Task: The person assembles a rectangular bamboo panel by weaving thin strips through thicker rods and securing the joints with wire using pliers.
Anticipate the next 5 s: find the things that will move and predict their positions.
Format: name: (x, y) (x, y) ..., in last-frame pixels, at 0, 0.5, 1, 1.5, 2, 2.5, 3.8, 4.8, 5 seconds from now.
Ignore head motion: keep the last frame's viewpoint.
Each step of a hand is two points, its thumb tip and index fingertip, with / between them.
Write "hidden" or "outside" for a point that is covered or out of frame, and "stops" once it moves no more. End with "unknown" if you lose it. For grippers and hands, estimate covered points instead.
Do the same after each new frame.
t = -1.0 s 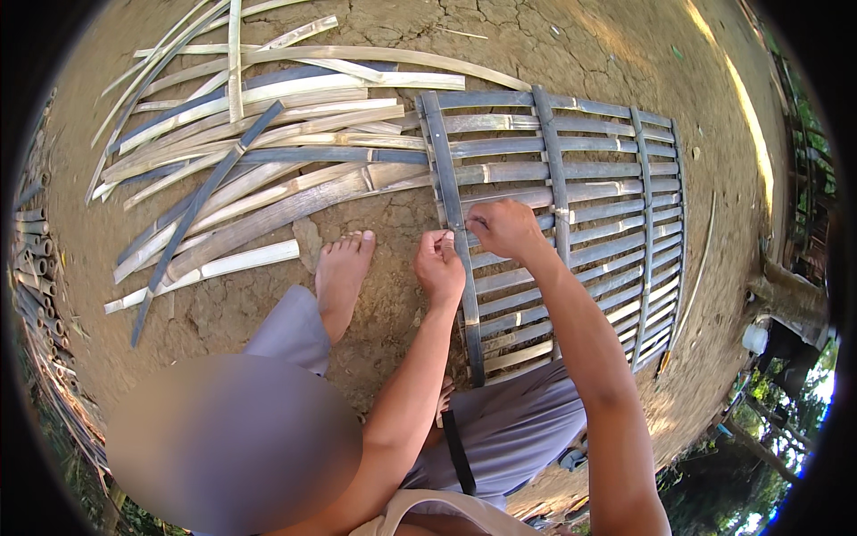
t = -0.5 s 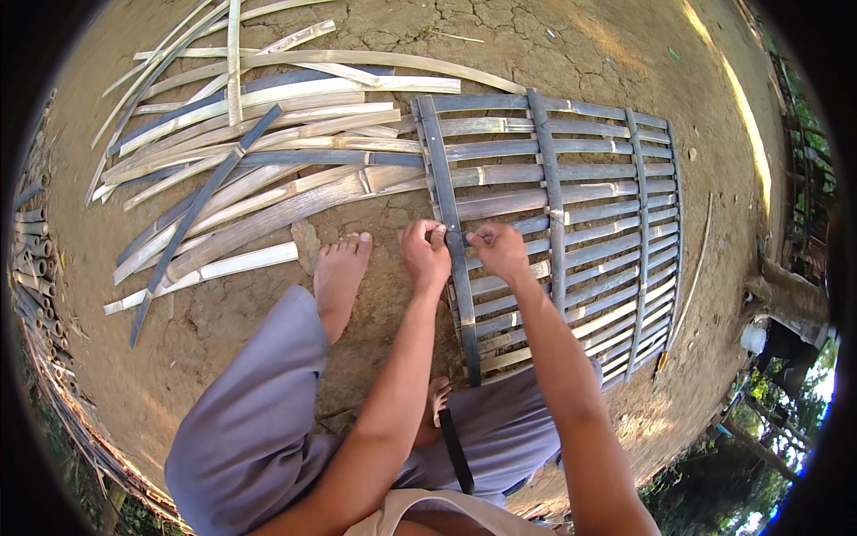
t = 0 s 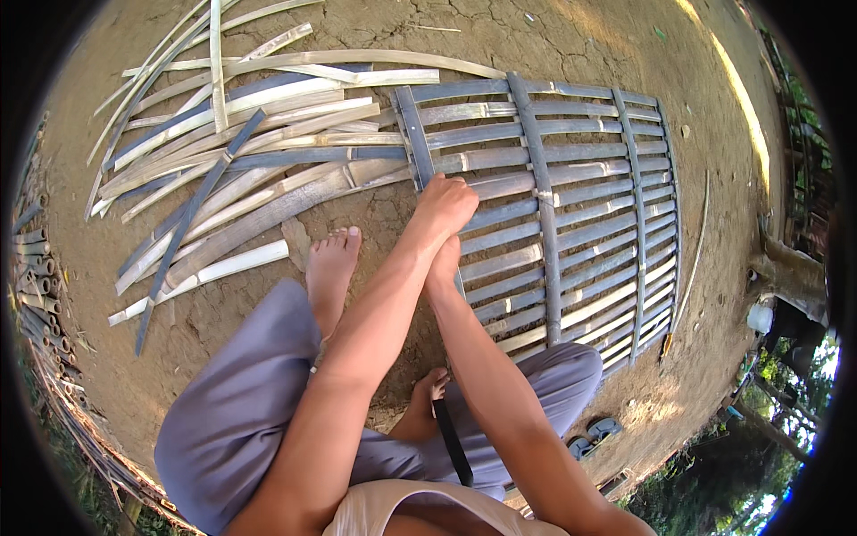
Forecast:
dark metal pliers: hidden hidden hidden (565, 460) (484, 437) (522, 456) (482, 384) (466, 365) (456, 351)
left hand: (455, 209)/(457, 211) (421, 226)/(419, 242) (452, 200)/(434, 204) (402, 201)/(401, 191) (393, 175)/(401, 166) (445, 265)/(437, 269) (463, 333)/(470, 331) (479, 353)/(471, 339) (480, 351)/(471, 339)
right hand: (424, 227)/(420, 232) (462, 219)/(463, 220) (412, 230)/(404, 241) (643, 358)/(640, 344) (486, 445)/(498, 446) (499, 468)/(500, 472) (503, 390)/(517, 379) (518, 359)/(515, 346) (516, 333)/(517, 327)

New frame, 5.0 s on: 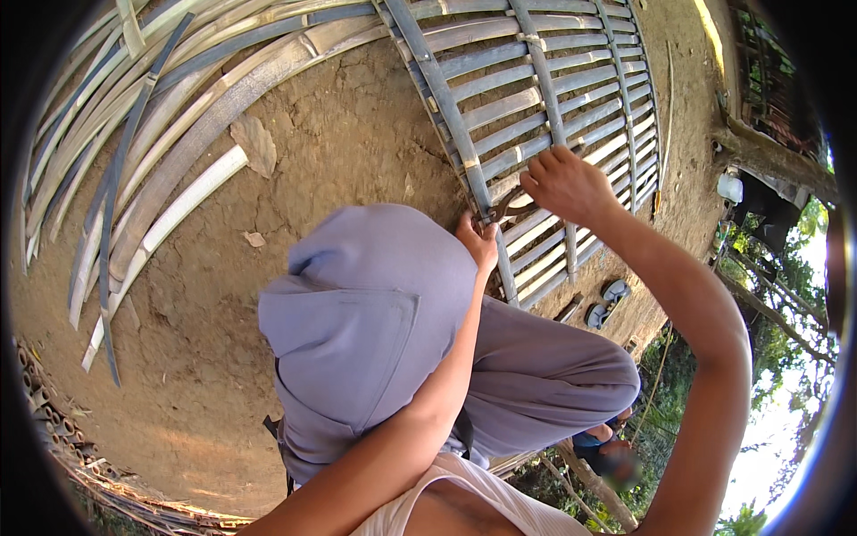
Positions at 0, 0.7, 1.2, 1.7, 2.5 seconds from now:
dark metal pliers: (510, 204) (513, 217) (515, 237) (520, 238) (528, 249)
right hand: (544, 187)/(545, 180) (568, 221)/(568, 219) (559, 266)/(545, 224) (532, 261)/(543, 268) (533, 247)/(540, 270)

